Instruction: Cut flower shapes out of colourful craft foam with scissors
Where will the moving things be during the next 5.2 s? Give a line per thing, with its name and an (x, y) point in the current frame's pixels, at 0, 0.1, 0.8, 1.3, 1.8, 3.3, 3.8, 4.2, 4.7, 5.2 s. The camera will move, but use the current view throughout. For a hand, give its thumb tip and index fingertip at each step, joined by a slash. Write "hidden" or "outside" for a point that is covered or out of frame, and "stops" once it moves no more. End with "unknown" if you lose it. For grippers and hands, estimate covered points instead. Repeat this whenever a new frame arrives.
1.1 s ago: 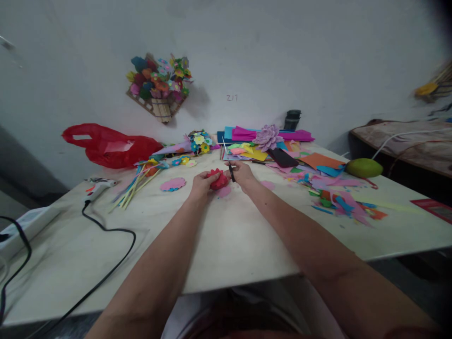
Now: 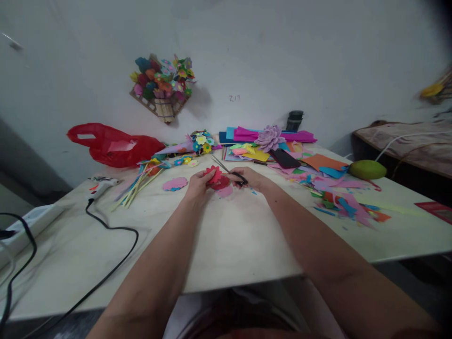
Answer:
black-handled scissors: (229, 172) (228, 173) (226, 176) (226, 176) (226, 176) (225, 175) (225, 175) (225, 174) (234, 164) (233, 164)
red foam flower cutout: (214, 175) (214, 175) (216, 177) (216, 177) (217, 178) (216, 175) (217, 176) (216, 174) (222, 178) (224, 181)
left hand: (218, 169)/(214, 172) (217, 169)/(214, 171) (217, 170)/(213, 172) (217, 172)/(213, 172) (216, 171)/(211, 171) (217, 170)/(212, 173) (217, 171)/(212, 173) (218, 171)/(213, 173) (223, 176)/(217, 179) (227, 179)/(221, 181)
right hand: (226, 176)/(229, 180) (226, 179)/(229, 182) (224, 183)/(228, 184) (225, 183)/(227, 184) (224, 184)/(226, 184) (222, 183)/(224, 181) (222, 182)/(223, 182) (222, 178)/(225, 182) (226, 170)/(228, 166) (227, 172)/(228, 165)

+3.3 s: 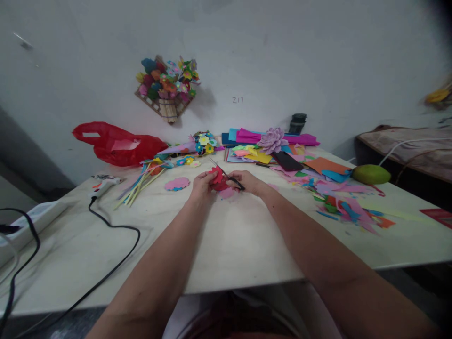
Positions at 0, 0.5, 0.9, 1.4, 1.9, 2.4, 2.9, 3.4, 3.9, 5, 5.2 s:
black-handled scissors: (227, 176) (227, 176) (227, 175) (236, 165) (235, 166) (232, 167) (232, 167) (236, 166) (231, 167) (236, 167) (238, 166)
red foam flower cutout: (218, 176) (218, 176) (218, 175) (224, 179) (226, 182) (225, 184) (225, 184) (224, 183) (223, 183) (221, 178) (222, 178)
left hand: (220, 171)/(214, 174) (219, 171)/(214, 174) (220, 172)/(215, 174) (225, 177)/(219, 179) (229, 180)/(222, 182) (230, 176)/(227, 177) (229, 174)/(224, 178) (226, 172)/(221, 178) (226, 171)/(221, 177) (224, 177)/(221, 175) (225, 178)/(222, 177)
right hand: (223, 184)/(226, 182) (224, 183)/(225, 183) (224, 179)/(227, 183) (228, 171)/(230, 167) (229, 173)/(230, 166) (226, 176)/(228, 169) (225, 174)/(228, 168) (229, 172)/(233, 166) (224, 175)/(228, 170) (227, 170)/(232, 166) (228, 167)/(235, 165)

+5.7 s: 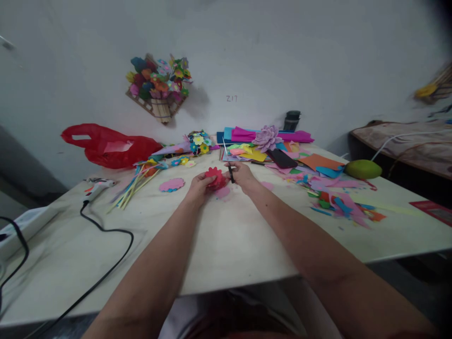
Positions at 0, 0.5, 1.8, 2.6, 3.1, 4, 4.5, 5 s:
black-handled scissors: (230, 166) (229, 170) (227, 180) (226, 180) (226, 181) (227, 182) (229, 178) (232, 169)
red foam flower cutout: (214, 176) (203, 170) (210, 173) stops
left hand: (218, 176)/(215, 175) (209, 167)/(208, 171) (211, 173)/(207, 176) stops
right hand: (221, 172)/(225, 166) (227, 171)/(229, 178) (226, 188)/(235, 190) (224, 188)/(233, 190) (223, 188)/(233, 191) (224, 189)/(231, 190) (227, 184)/(233, 188) (229, 178)/(230, 174)

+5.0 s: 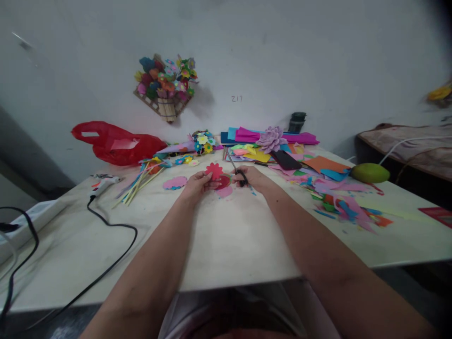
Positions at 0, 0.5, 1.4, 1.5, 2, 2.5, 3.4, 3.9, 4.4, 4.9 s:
right hand: (232, 178)/(233, 174) (228, 173)/(231, 166) (228, 167)/(233, 165) (229, 166)/(232, 167) (227, 179)/(228, 171) (227, 174)/(231, 171) (223, 171)/(230, 164) (226, 174)/(227, 164) (222, 174)/(226, 165) (220, 177)/(223, 168)

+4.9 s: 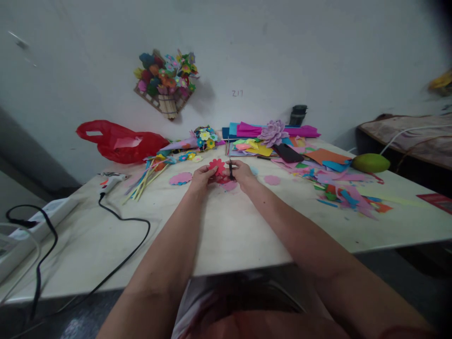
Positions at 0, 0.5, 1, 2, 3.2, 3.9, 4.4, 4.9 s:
black-handled scissors: (230, 162) (233, 167) (235, 170) (234, 175) (234, 176) (233, 177) (234, 178) (233, 174)
right hand: (224, 172)/(226, 162) (226, 169)/(233, 175) (232, 174)/(236, 179) (230, 180)/(238, 184) (233, 181)/(241, 185) (232, 183)/(238, 187) (232, 183)/(237, 187) (233, 181)/(240, 183)

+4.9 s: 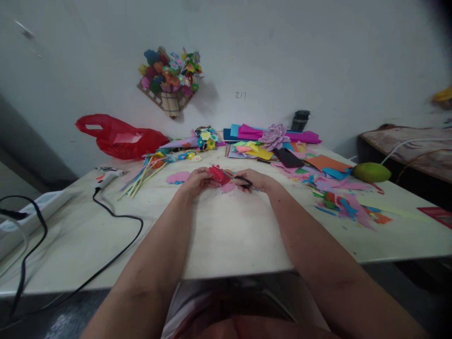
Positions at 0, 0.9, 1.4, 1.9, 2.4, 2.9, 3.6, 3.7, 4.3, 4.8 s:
black-handled scissors: (231, 176) (229, 175) (228, 174) (228, 174) (228, 175) (233, 167) (232, 164) (232, 164) (236, 162) (232, 163)
left hand: (216, 175)/(212, 175) (221, 172)/(219, 175) (221, 171)/(219, 174) (220, 171)/(221, 172) (219, 172)/(220, 172) (221, 171)/(221, 173) (227, 176)/(224, 179) (227, 177)/(223, 179) (223, 171)/(218, 173) (226, 174)/(220, 175)
right hand: (231, 183)/(237, 185) (230, 183)/(236, 187) (232, 182)/(235, 186) (229, 180)/(234, 184) (227, 180)/(231, 184) (228, 172)/(233, 176) (228, 175)/(228, 166) (228, 174)/(228, 166) (227, 168)/(232, 164) (225, 170)/(229, 164)

